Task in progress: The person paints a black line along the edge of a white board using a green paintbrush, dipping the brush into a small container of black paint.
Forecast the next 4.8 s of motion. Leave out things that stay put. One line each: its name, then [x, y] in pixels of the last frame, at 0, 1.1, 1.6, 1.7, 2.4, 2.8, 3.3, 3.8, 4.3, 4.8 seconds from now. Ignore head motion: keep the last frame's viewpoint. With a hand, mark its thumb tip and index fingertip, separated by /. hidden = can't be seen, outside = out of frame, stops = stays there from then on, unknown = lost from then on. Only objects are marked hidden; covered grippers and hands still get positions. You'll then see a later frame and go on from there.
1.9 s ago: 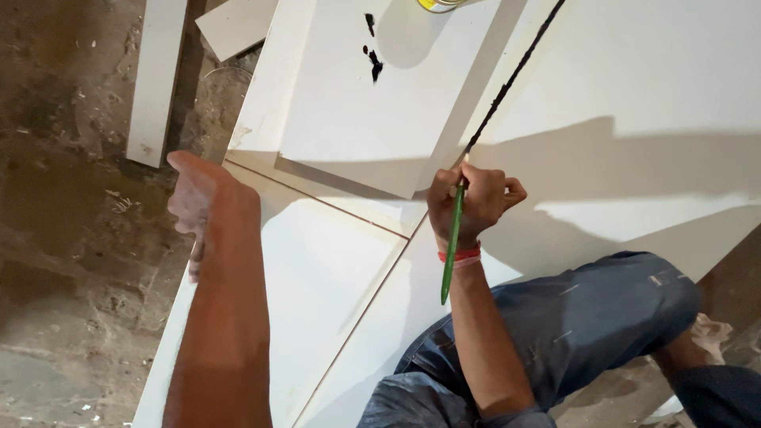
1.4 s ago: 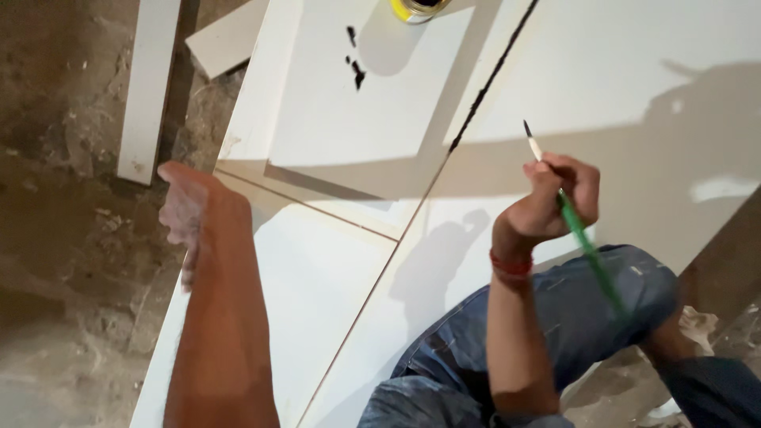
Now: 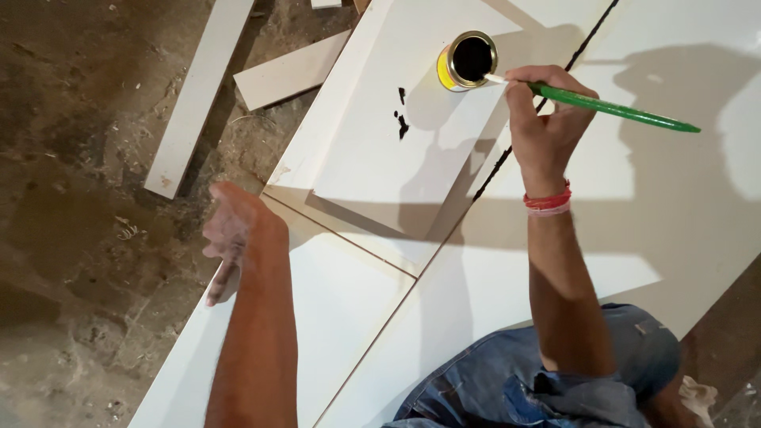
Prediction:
green paintbrush: [589, 102] [583, 111] [575, 162] [574, 180] [547, 230] [545, 229] [544, 226] [544, 225] stops
left hand: [223, 187]/[253, 215] [219, 188]/[251, 211] [219, 184]/[247, 205] [216, 183]/[243, 204] [221, 167]/[243, 194] [247, 175]/[245, 194] [246, 165]/[246, 191] [232, 158]/[252, 189] [260, 195]/[234, 187] [250, 176]/[241, 196]
right hand: [522, 82]/[513, 75] [523, 88]/[518, 81] [547, 140]/[536, 133] [546, 161]/[537, 154] [505, 200]/[503, 195] [501, 197]/[502, 192] [500, 194]/[501, 190] [497, 196]/[498, 193] [493, 196]/[492, 193] [492, 198]/[490, 195]

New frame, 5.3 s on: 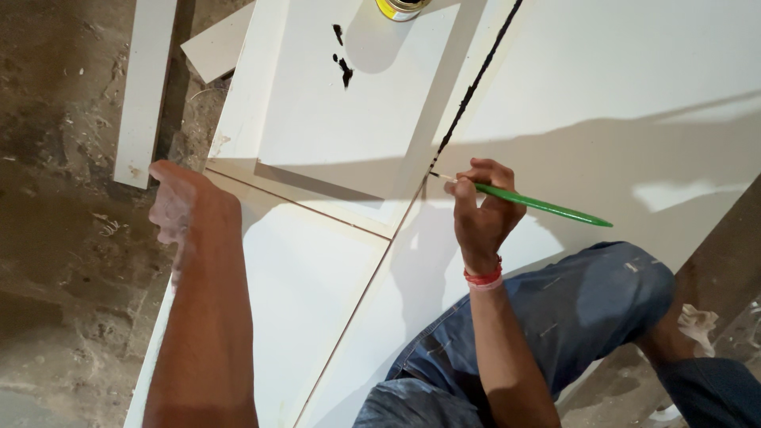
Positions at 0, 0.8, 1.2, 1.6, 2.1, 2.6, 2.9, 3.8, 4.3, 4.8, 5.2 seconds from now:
green paintbrush: [521, 200] [505, 208] [502, 207] [501, 207] [501, 209] [493, 223] [474, 238] [445, 259] [437, 253] [449, 257] [448, 259]
left hand: [182, 160]/[207, 199] [199, 179]/[202, 205] [209, 193]/[188, 206] [212, 200]/[192, 213] [216, 210]/[178, 203] [162, 174]/[209, 194] [185, 173]/[208, 205] [205, 171]/[205, 199] [186, 172]/[205, 200] [178, 169]/[214, 195] [179, 168]/[224, 197]
right hand: [467, 181]/[465, 178] [462, 173]/[458, 165] [458, 178]/[454, 173] [455, 178]/[451, 173] [451, 186]/[445, 181] [451, 186]/[449, 178] [438, 198]/[438, 193] [440, 205]/[442, 204] [442, 196]/[439, 195] [443, 198]/[441, 202] [439, 201]/[439, 207]

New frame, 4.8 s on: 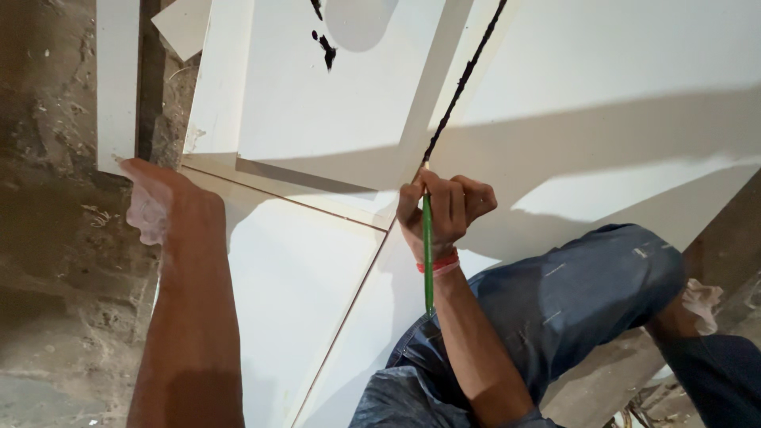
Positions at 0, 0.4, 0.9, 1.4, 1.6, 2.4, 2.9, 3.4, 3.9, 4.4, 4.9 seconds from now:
green paintbrush: [428, 238] [427, 239] [429, 248] [467, 243] [474, 227] [470, 220] [493, 206] [543, 99] [538, 98] [552, 111] [557, 105]
left hand: [131, 151]/[176, 178] [132, 150]/[187, 180] [137, 145]/[185, 178] [142, 151]/[182, 182] [144, 152]/[183, 182] [156, 161]/[183, 189] [158, 167]/[193, 186] [170, 160]/[196, 195] [254, 206]/[203, 204] [207, 134]/[196, 181] [201, 143]/[194, 187]
right hand: [421, 176]/[419, 179] [416, 179]/[418, 185] [419, 192]/[418, 197] [444, 191]/[439, 180] [440, 187]/[436, 177] [438, 170]/[435, 163] [444, 167]/[441, 164] [464, 136]/[459, 142] [464, 130]/[458, 135] [475, 132]/[468, 136] [469, 128]/[463, 131]

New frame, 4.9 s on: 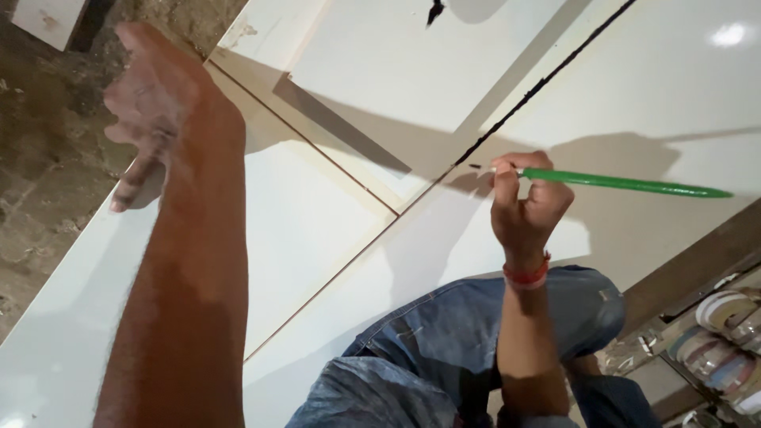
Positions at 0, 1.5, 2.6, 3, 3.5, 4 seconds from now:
green paintbrush: [598, 181] [592, 154] [517, 212] [500, 212] [504, 208] [507, 212]
left hand: [205, 16]/[138, 63] [196, 30]/[140, 65] [157, 19]/[81, 26] [157, 11]/[80, 12] [140, 13]/[69, 9] [140, 16]/[69, 12]
right hand: [508, 167]/[499, 166] [509, 150]/[498, 152] [483, 172]/[484, 164] [465, 182]/[466, 175] [471, 172]/[472, 164] [468, 178]/[469, 175]

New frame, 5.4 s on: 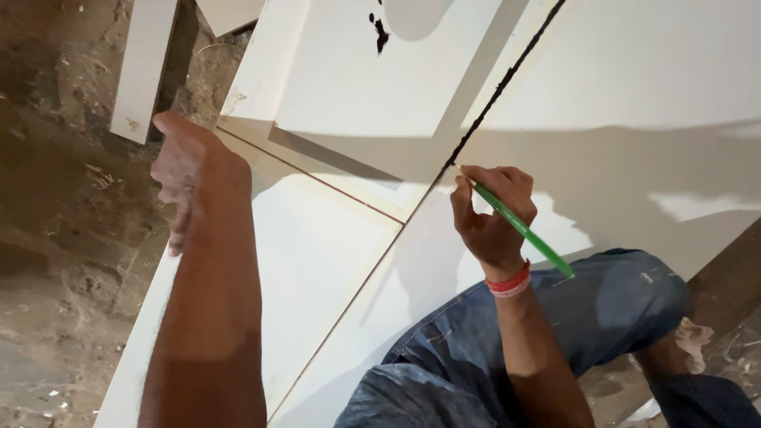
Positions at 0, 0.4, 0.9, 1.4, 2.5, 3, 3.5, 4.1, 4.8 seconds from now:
green paintbrush: [511, 219] [499, 222] [536, 216] [520, 219] [524, 210] [523, 219] [545, 224] [504, 236] [572, 228]
left hand: [167, 113]/[211, 148] [171, 113]/[199, 152] [171, 113]/[199, 152] [175, 112]/[194, 158] [182, 120]/[224, 154] [185, 124]/[210, 161] [180, 120]/[200, 159] [182, 128]/[217, 163] [192, 128]/[226, 157]
right hand: [460, 178]/[462, 173] [453, 190]/[452, 184] [481, 177]/[483, 167] [465, 183]/[466, 177] [486, 160]/[489, 149] [469, 182]/[471, 176] [483, 186]/[487, 178] [451, 200]/[456, 192] [493, 216]/[488, 206]

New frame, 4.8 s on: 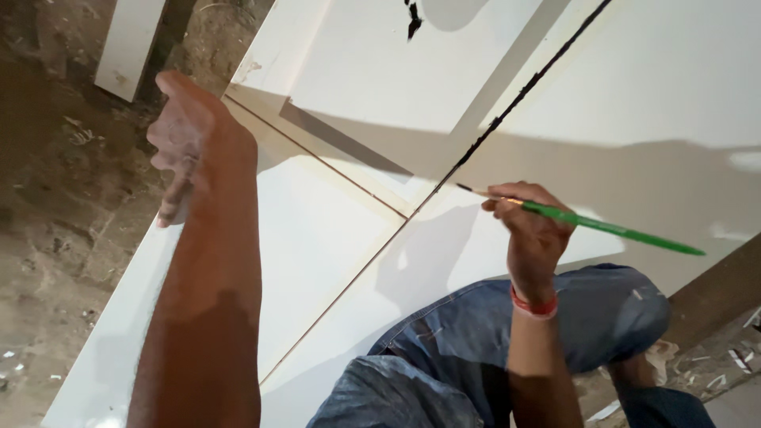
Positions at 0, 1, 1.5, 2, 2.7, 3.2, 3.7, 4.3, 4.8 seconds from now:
green paintbrush: [579, 220] [694, 26] [705, 19] [722, 22] [503, 260] [502, 254] [488, 266] [505, 256] [507, 260]
left hand: [178, 74]/[214, 114] [173, 73]/[210, 116] [170, 65]/[210, 113] [167, 62]/[207, 113] [171, 67]/[204, 120] [170, 62]/[203, 118] [168, 64]/[202, 120] [188, 73]/[204, 130] [181, 64]/[203, 122]
right hand: [501, 204]/[496, 193] outside outside [666, 1]/outside [473, 216]/[476, 209] [475, 211]/[475, 206] [458, 223]/[456, 225] [474, 211]/[475, 208] [471, 214]/[474, 211]

